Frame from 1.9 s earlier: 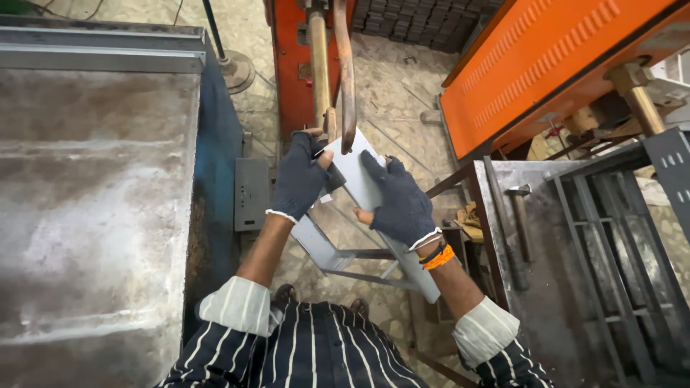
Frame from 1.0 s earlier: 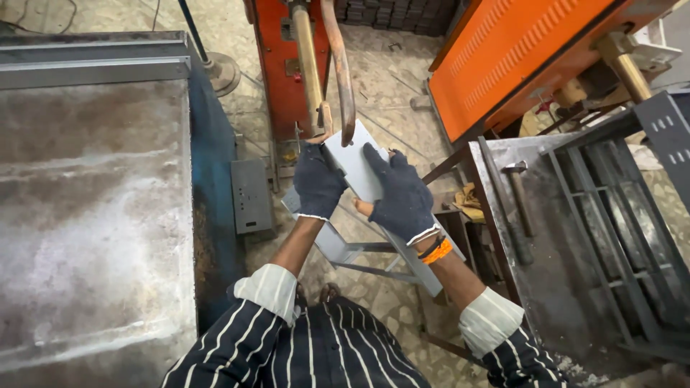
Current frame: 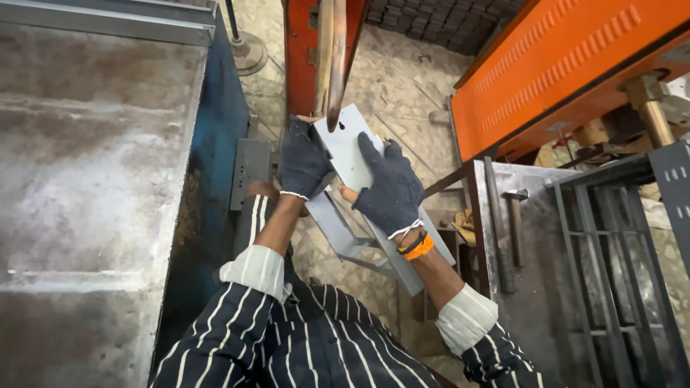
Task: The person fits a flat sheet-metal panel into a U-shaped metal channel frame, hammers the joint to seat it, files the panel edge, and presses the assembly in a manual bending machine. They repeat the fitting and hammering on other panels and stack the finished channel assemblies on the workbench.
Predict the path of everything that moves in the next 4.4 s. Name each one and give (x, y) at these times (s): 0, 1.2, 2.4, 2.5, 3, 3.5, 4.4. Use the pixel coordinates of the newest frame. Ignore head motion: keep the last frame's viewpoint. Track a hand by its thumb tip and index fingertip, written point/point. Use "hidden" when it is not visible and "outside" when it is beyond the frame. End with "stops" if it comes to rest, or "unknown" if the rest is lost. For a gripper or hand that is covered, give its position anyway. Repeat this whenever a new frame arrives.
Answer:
left hand: (326, 134)/(316, 120) (325, 146)/(319, 122) (326, 142)/(322, 119) (333, 142)/(322, 122) (319, 135)/(317, 125) (327, 134)/(319, 118) (349, 172)/(326, 132)
right hand: (342, 192)/(362, 136) (332, 185)/(351, 125) (331, 177)/(352, 125) (330, 177)/(352, 125) (331, 175)/(353, 123) (330, 175)/(354, 122) (352, 183)/(360, 129)

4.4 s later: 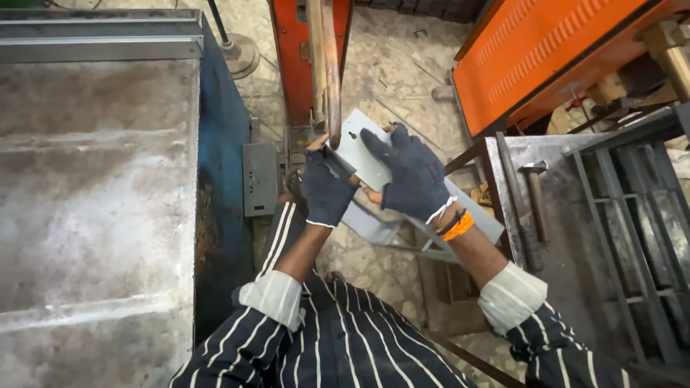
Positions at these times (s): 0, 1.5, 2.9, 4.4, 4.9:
grey sheet-metal channel frame: (388, 194) (379, 199) (370, 212) (368, 234) (351, 218)
small flat metal strip: (341, 164) (338, 167) (333, 160) (279, 170) hidden
left hand: (359, 176)/(330, 138) (354, 179)/(320, 126) (345, 177)/(325, 130) (270, 188)/(280, 196) (281, 182)/(285, 189)
right hand: (365, 191)/(366, 133) (361, 198)/(364, 145) (346, 209)/(378, 145) (415, 304)/(473, 215) (477, 262)/(536, 201)

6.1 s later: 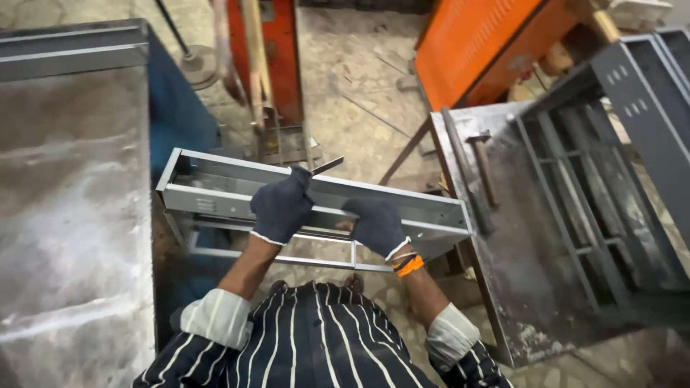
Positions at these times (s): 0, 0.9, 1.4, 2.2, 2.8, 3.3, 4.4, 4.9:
grey sheet-metal channel frame: (318, 210) (400, 205) (382, 203) (390, 207) (395, 196) (393, 195) (370, 206) (320, 221)
small flat metal strip: (327, 166) (465, 133) (384, 106) (420, 143) (405, 123) (403, 126) (372, 135) (310, 156)
left hand: (301, 190)/(307, 176) (439, 129)/(438, 125) (366, 103)/(359, 118) (403, 143)/(401, 156) (388, 126)/(389, 140) (388, 131)/(392, 142) (358, 141)/(364, 151) (294, 164)/(303, 174)
right hand: (335, 222)/(342, 207) (422, 227)/(419, 229) (431, 232)/(442, 243) (437, 212)/(461, 181) (438, 190)/(458, 168) (439, 190)/(454, 167) (421, 200)/(439, 154) (358, 202)/(372, 161)

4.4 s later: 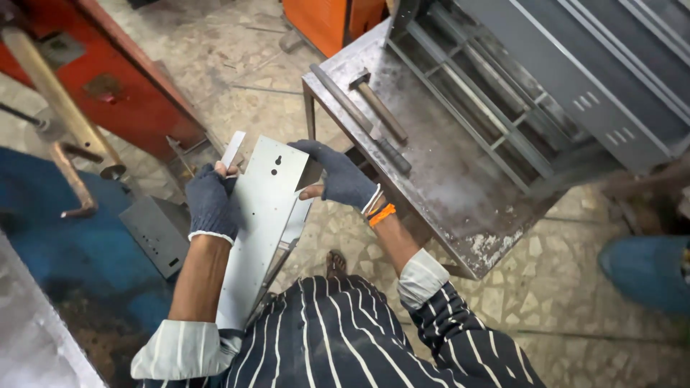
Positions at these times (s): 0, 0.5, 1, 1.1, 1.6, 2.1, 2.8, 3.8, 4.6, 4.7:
grey sheet-metal channel frame: (259, 226) (216, 267) (119, 323) (98, 323) (57, 292) (74, 289) (41, 312) (41, 306) (59, 302) (61, 302)
small flat metal strip: (232, 150) (178, 203) (57, 264) (35, 262) outside outside (25, 254) (62, 191) (79, 192) (75, 190)
left hand: (219, 163)/(233, 170) (165, 220)/(182, 224) (46, 285)/(61, 283) (24, 282)/(34, 283) outside outside/(1, 239) (17, 270)/(28, 267) (13, 254)/outside (20, 245)/(10, 233) (24, 246)/(13, 233)
right hand: (301, 200)/(293, 145) (238, 234)/(227, 188) (145, 276)/(123, 228) (122, 273)/(105, 221) (56, 235)/(51, 182) (92, 222)/(73, 178) outside/(2, 241) (70, 195)/(77, 193) (93, 195)/(83, 189) (90, 192)/(76, 183)

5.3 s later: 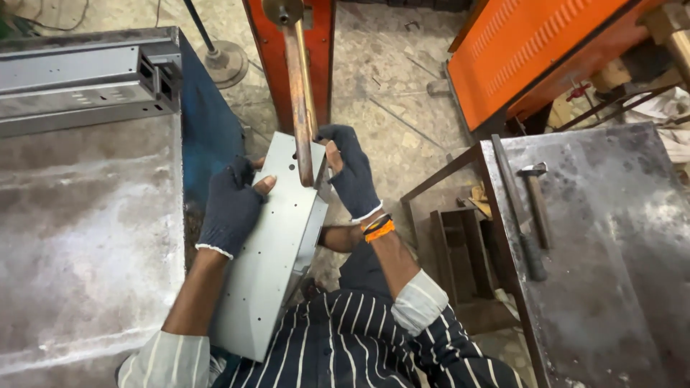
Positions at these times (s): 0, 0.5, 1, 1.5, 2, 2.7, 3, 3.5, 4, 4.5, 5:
grey sheet-metal channel frame: (270, 242) (274, 243) (267, 242) (265, 248) (265, 249) (272, 255) (271, 256) (270, 257) (269, 255) (264, 256) (271, 247)
small flat metal strip: (326, 143) (330, 149) (338, 161) (334, 169) (335, 168) (336, 170) (334, 171) (334, 172) (332, 171) (330, 174) hidden
left hand: (271, 179)/(265, 164) (275, 176)/(267, 167) (271, 176)/(266, 167) (263, 179)/(260, 173) (264, 180)/(261, 174) (267, 188)/(262, 183) (266, 187)/(264, 182) (267, 187)/(264, 183) (267, 187)/(263, 181) (265, 187)/(260, 186) (270, 177)/(267, 174)
right hand: (331, 142)/(325, 134) (325, 153)/(320, 141) (330, 161)/(323, 151) (327, 169)/(320, 157) (327, 169)/(321, 156) (326, 170)/(323, 158) (327, 184)/(323, 162) (301, 207)/(327, 162) (304, 205)/(326, 164) (304, 207)/(325, 164) (307, 201)/(334, 156)

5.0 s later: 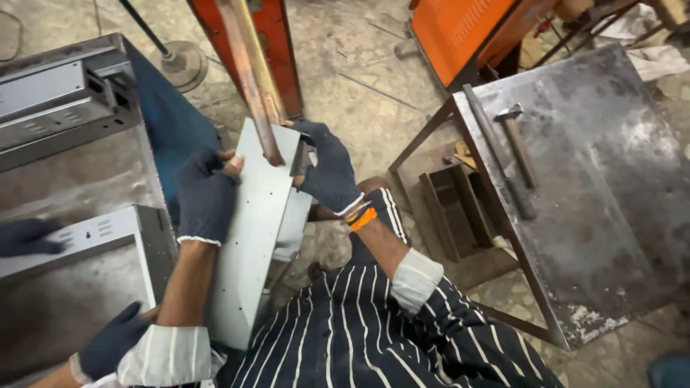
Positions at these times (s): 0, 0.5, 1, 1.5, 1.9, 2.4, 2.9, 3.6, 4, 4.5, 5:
grey sheet-metal channel frame: (253, 228) (255, 222) (242, 211) (223, 214) (221, 211) (217, 213) (214, 214) (224, 222) (250, 264) (345, 313) (434, 305)
small flat metal strip: hidden hidden hidden hidden hidden hidden hidden hidden hidden (403, 235) (506, 251)
left hand: (238, 160)/(235, 158) (237, 150)/(234, 150) (230, 149)/(226, 149) (239, 145)/(229, 148) (239, 142)/(230, 144) (238, 141)/(226, 151) (239, 142)/(224, 155) (240, 147)/(218, 165) (251, 185)/(247, 206) (392, 235)/(373, 206) (503, 262)/(483, 261)
right hand: (280, 176)/(295, 124) (288, 163)/(300, 122) (284, 186)/(299, 139) (298, 189)/(305, 153) (298, 183)/(303, 154) (297, 182)/(300, 159) (306, 176)/(301, 160) (315, 181)/(310, 160) (340, 200)/(333, 186) (421, 235)/(423, 228) (500, 326)/(488, 296)

